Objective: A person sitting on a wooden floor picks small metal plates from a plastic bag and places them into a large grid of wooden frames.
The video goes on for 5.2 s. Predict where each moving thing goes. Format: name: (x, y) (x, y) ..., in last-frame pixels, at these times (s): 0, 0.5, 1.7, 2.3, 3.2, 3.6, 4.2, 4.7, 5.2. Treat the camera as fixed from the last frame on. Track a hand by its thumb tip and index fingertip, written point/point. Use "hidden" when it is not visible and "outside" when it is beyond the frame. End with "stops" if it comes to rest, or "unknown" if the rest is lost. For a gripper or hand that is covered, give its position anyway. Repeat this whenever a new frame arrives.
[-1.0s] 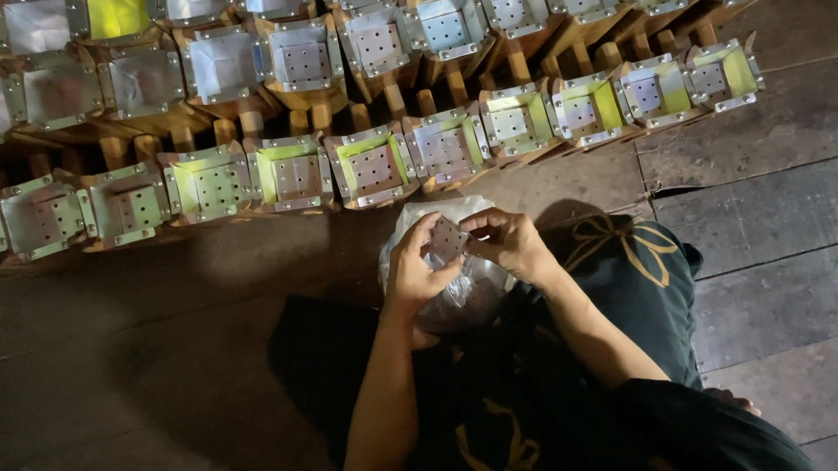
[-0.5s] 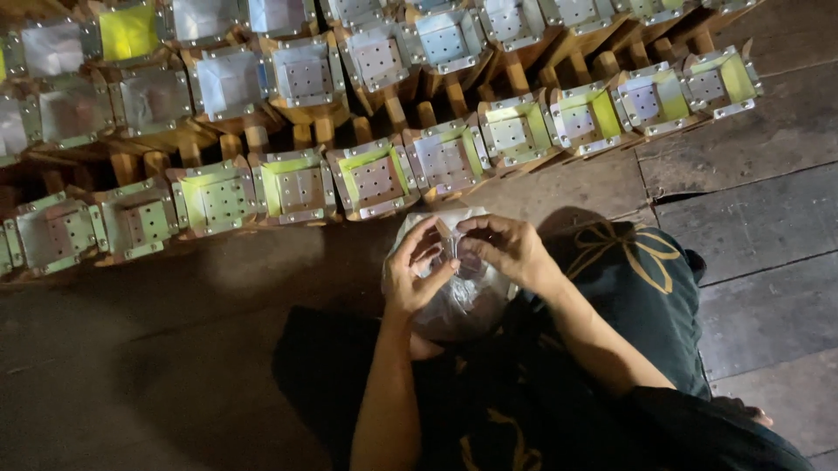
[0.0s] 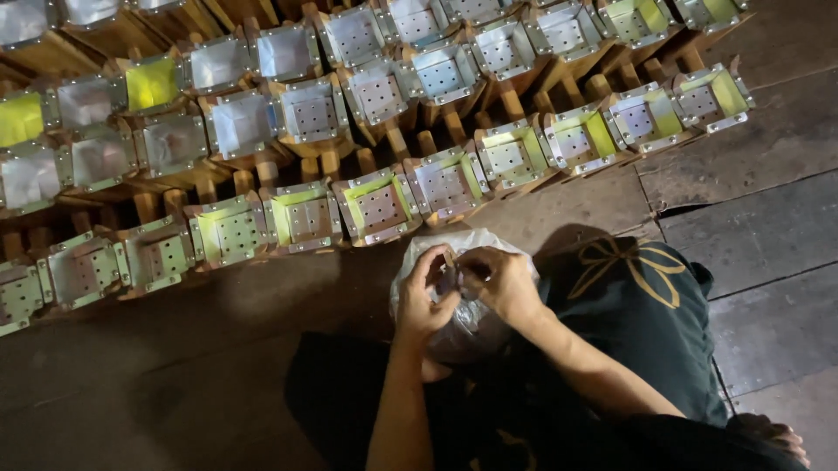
perforated square metal plate: (449, 264) (453, 269) (457, 270) (438, 253) (457, 263) (454, 263) (340, 55) (282, 46) (270, 49)
left hand: (458, 290)/(446, 248) (437, 277)/(443, 244) (448, 274)/(455, 267) (430, 266)/(417, 261) (442, 272)/(444, 259) (438, 271)/(445, 264) (400, 255)/(383, 237) (388, 250)/(378, 242) (393, 257)/(388, 252)
right hand: (464, 271)/(461, 260) (467, 266)/(469, 247) (463, 265)/(460, 264) (456, 270)/(462, 247) (459, 270)/(451, 254) (458, 268)/(451, 259) (371, 55)/(360, 29) (297, 34)/(293, 23) (351, 54)/(335, 40)

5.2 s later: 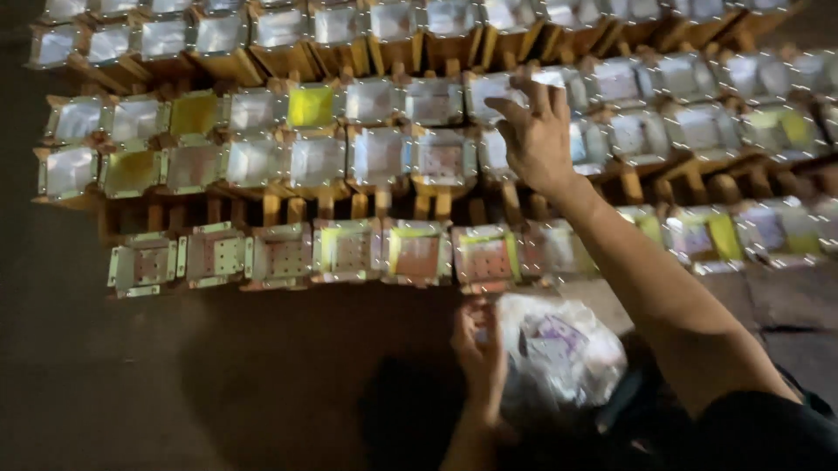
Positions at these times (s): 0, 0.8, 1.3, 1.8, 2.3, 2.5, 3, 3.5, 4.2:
perforated square metal plate: hidden hidden hidden hidden (580, 373) (592, 410) (638, 441) (638, 463) (626, 454)
left hand: (492, 314)/(485, 307) (499, 465)/(455, 457) (368, 466)/(340, 445) (517, 415)/(487, 419) (532, 386)/(522, 369) (575, 401)/(545, 359) (616, 446)/(622, 437) (615, 460)/(632, 449) (596, 448)/(611, 445)
right hand: (504, 122)/(494, 108) (697, 418)/(693, 408) (693, 417)/(688, 403) (600, 367)/(600, 355) (603, 383)/(605, 384) (647, 439)/(634, 440) (634, 456)/(635, 428) outside/(634, 453) (636, 461)/(631, 446)

